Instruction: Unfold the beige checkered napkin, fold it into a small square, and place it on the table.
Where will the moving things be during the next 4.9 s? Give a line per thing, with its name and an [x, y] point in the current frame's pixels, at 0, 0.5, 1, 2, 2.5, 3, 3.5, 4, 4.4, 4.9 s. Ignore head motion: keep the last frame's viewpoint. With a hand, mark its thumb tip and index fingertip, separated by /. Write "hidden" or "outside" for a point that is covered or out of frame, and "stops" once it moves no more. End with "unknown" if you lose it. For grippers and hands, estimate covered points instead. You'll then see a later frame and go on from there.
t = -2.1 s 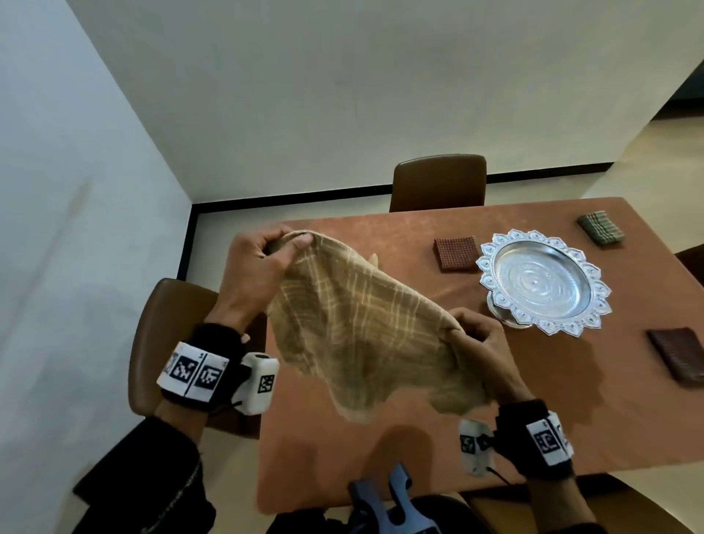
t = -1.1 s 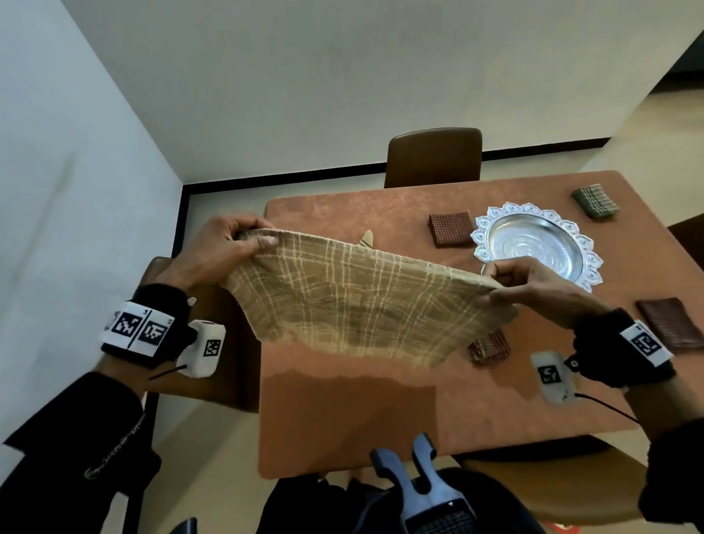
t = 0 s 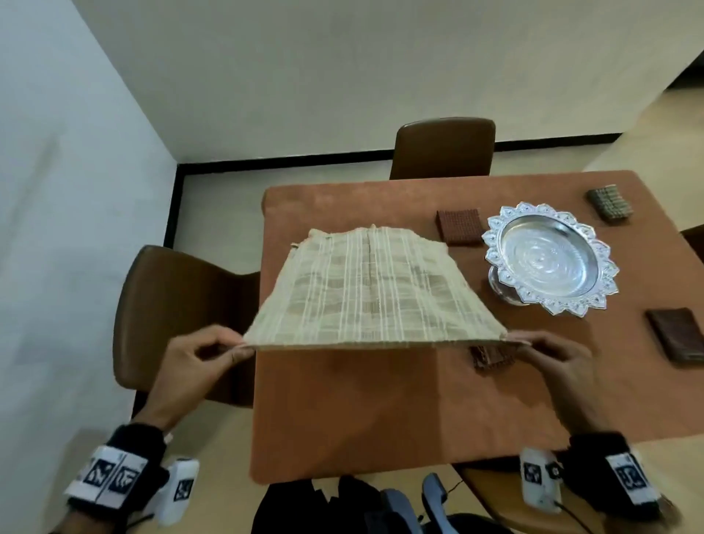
beige checkered napkin: [372, 288] [364, 385] [364, 364] [356, 338] [353, 344] [355, 342] [355, 344] [359, 345] [361, 344] [362, 362]
left hand: [250, 356]/[249, 350] [268, 488]/[267, 484] [266, 411]/[271, 403] [330, 361]/[324, 338] [341, 355]/[327, 328] [341, 346]/[328, 318] [312, 333]/[302, 310] [294, 315]/[294, 309] [287, 319]/[292, 315] [274, 382]/[284, 376]
right hand: [508, 350]/[507, 340] [470, 459]/[472, 460] [474, 399]/[470, 398] [378, 347]/[387, 325] [360, 347]/[373, 321] [374, 342]/[388, 314] [415, 324]/[427, 305] [428, 313]/[426, 299] [429, 311]/[428, 305] [449, 378]/[447, 372]

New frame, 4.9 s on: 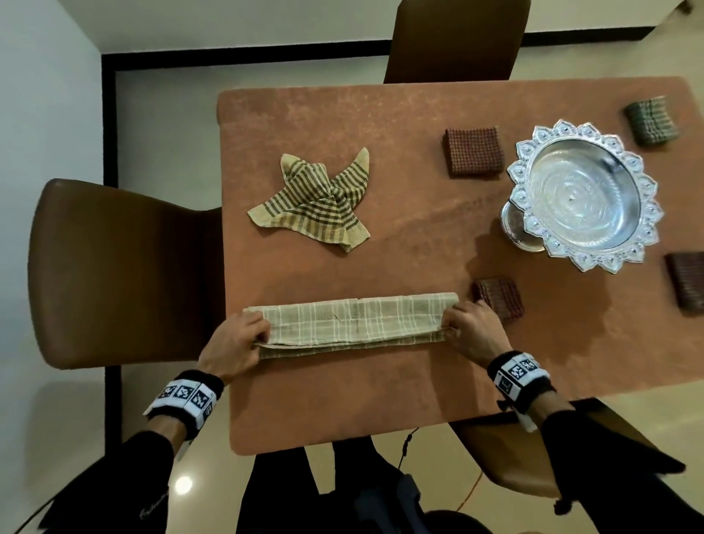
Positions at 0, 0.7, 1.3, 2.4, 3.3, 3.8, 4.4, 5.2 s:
beige checkered napkin: [354, 324] [353, 327] [351, 331] [349, 327] [368, 325] [398, 326] [413, 323] [407, 323]
left hand: [250, 350]/[261, 346] [249, 363]/[261, 353] [273, 350]/[277, 333] [302, 338]/[278, 303] [278, 328]/[276, 318] [359, 299]/[366, 318] [369, 319]/[376, 300] [401, 350]/[381, 306]
right hand: [452, 337]/[451, 331] [453, 342]/[450, 333] [425, 321]/[432, 302] [418, 318]/[435, 291] [257, 356]/[279, 320] [406, 329]/[405, 331] [452, 316]/[453, 317] [424, 315]/[444, 288]

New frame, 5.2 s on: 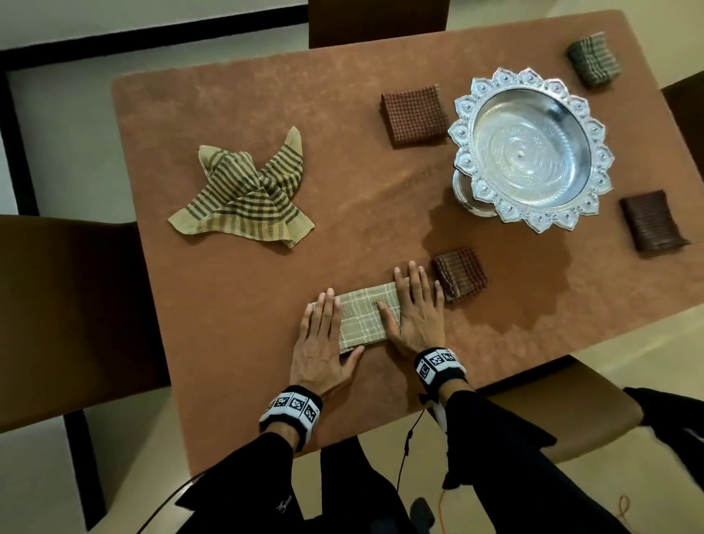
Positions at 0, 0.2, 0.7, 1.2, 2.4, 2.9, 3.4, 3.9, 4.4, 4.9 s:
beige checkered napkin: [365, 315] [363, 316] [378, 315] [357, 334] [339, 352] [335, 346] [325, 348] [337, 349] [342, 352] [283, 308]
left hand: [362, 346]/[334, 302] [342, 335]/[314, 298] [326, 309]/[321, 311] [309, 330]/[315, 319] [318, 347]/[307, 355] [327, 345]/[312, 347] [329, 346]/[307, 348] [326, 348]/[305, 348] [336, 344]/[327, 346] [255, 286]/[262, 284]
right hand: [383, 303]/[401, 270] [390, 302]/[409, 271] [318, 361]/[347, 318] [328, 380]/[328, 346] [356, 352]/[361, 342] [338, 359]/[343, 328] [331, 358]/[340, 319] [349, 348]/[366, 318] [350, 353]/[353, 334] [300, 317]/[293, 309]

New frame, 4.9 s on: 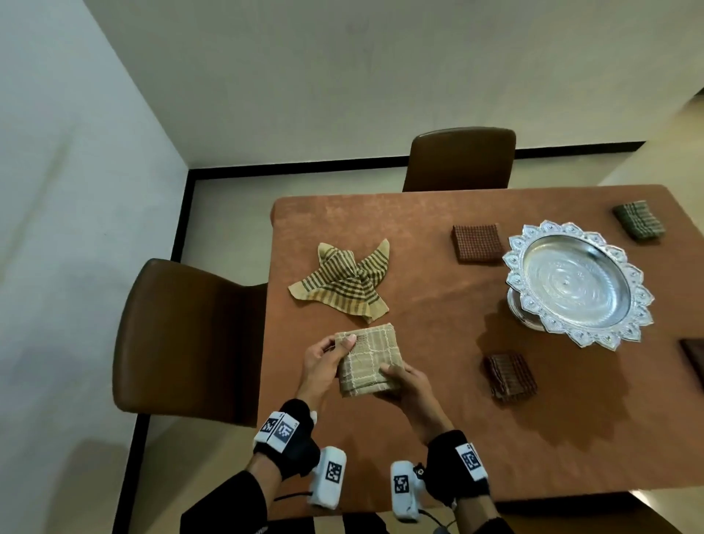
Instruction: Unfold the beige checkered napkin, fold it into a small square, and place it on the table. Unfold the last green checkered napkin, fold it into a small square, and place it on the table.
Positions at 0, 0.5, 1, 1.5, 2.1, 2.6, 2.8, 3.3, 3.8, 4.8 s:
beige checkered napkin: [368, 359] [328, 290] [333, 214] [331, 232] [336, 236] stops
green and tan checkered napkin: [345, 281] [345, 281] [345, 281] [332, 286] [337, 320] [373, 386] [374, 381] [367, 386] [383, 377] [333, 393]
left hand: [353, 339]/[355, 340] [318, 274]/[321, 278] [323, 227]/[313, 220] [323, 245]/[315, 238] [329, 267]/[328, 268] [348, 388]/[350, 364] [364, 387]/[360, 369] [362, 362]/[368, 368] [362, 362]/[358, 333] [362, 340]/[374, 337]
right hand: [379, 369]/[372, 364] [344, 298]/[345, 303] [344, 224]/[344, 228] [332, 249]/[350, 253] [345, 307]/[346, 314] [393, 362]/[390, 372] [385, 366]/[382, 374] [384, 375]/[374, 356] [401, 355]/[387, 352] [377, 362]/[394, 359]

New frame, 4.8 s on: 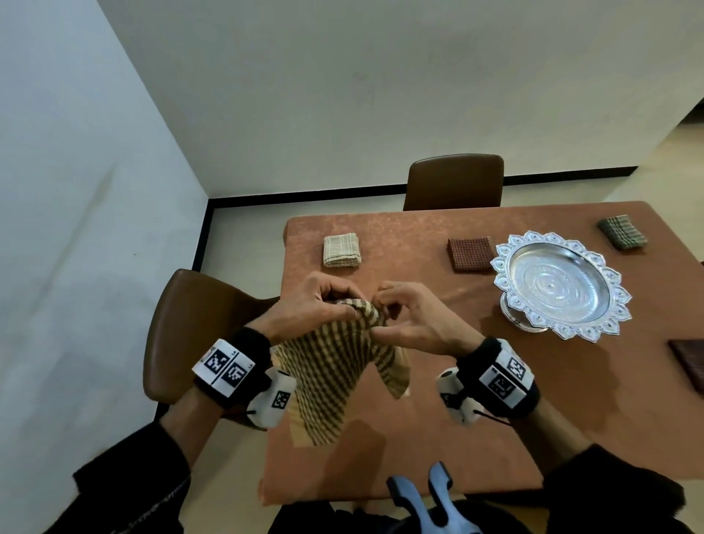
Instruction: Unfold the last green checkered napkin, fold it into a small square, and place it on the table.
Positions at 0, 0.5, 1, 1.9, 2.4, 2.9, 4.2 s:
green and tan checkered napkin: [336, 361] [371, 319] [379, 298] [376, 320] [374, 395] [372, 402] [377, 359]
left hand: [359, 312]/[368, 308] [305, 288]/[309, 295] [298, 255]/[301, 253] [288, 364]/[290, 357] [285, 464]/[289, 459] [276, 483]/[283, 477] [314, 339]/[313, 331]
right hand: [371, 330]/[385, 328] [419, 292]/[434, 289] [451, 250]/[452, 250] [464, 353]/[459, 350] [454, 461]/[459, 474] [458, 487]/[451, 479] [443, 338]/[441, 340]

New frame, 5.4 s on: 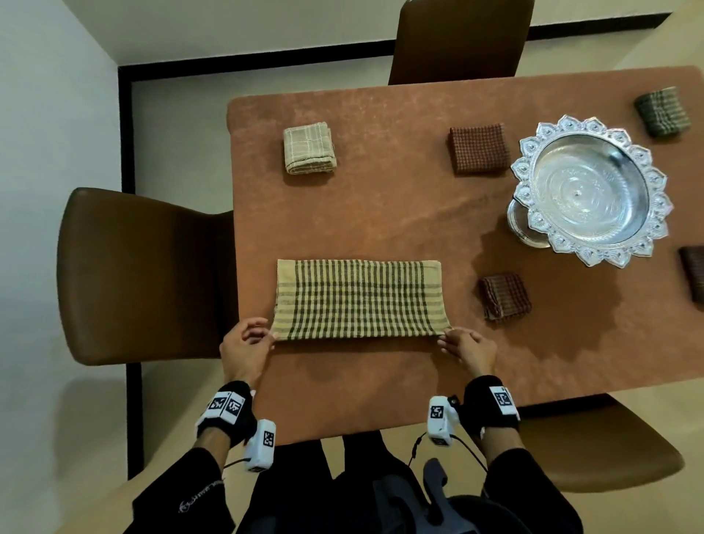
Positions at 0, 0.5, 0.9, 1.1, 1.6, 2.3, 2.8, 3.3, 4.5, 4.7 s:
green and tan checkered napkin: [360, 299] [357, 303] [355, 304] [353, 304] [352, 304] [357, 309] [357, 309] [357, 314] [358, 328] [357, 332]
left hand: [277, 335]/[269, 324] [305, 333]/[301, 312] [343, 308]/[331, 276] [307, 311]/[285, 280] [289, 284]/[289, 268] [287, 292]/[289, 283] [285, 295]/[286, 285] [275, 312]/[280, 297] [272, 380]/[280, 357] [270, 380]/[279, 362]
right hand: [449, 337]/[448, 334] [405, 321]/[422, 297] [363, 303]/[378, 271] [406, 306]/[427, 276] [421, 291]/[420, 269] [422, 275]/[423, 259] [422, 279]/[421, 267] [441, 306]/[437, 293] [437, 353]/[439, 345] [439, 360]/[438, 349]

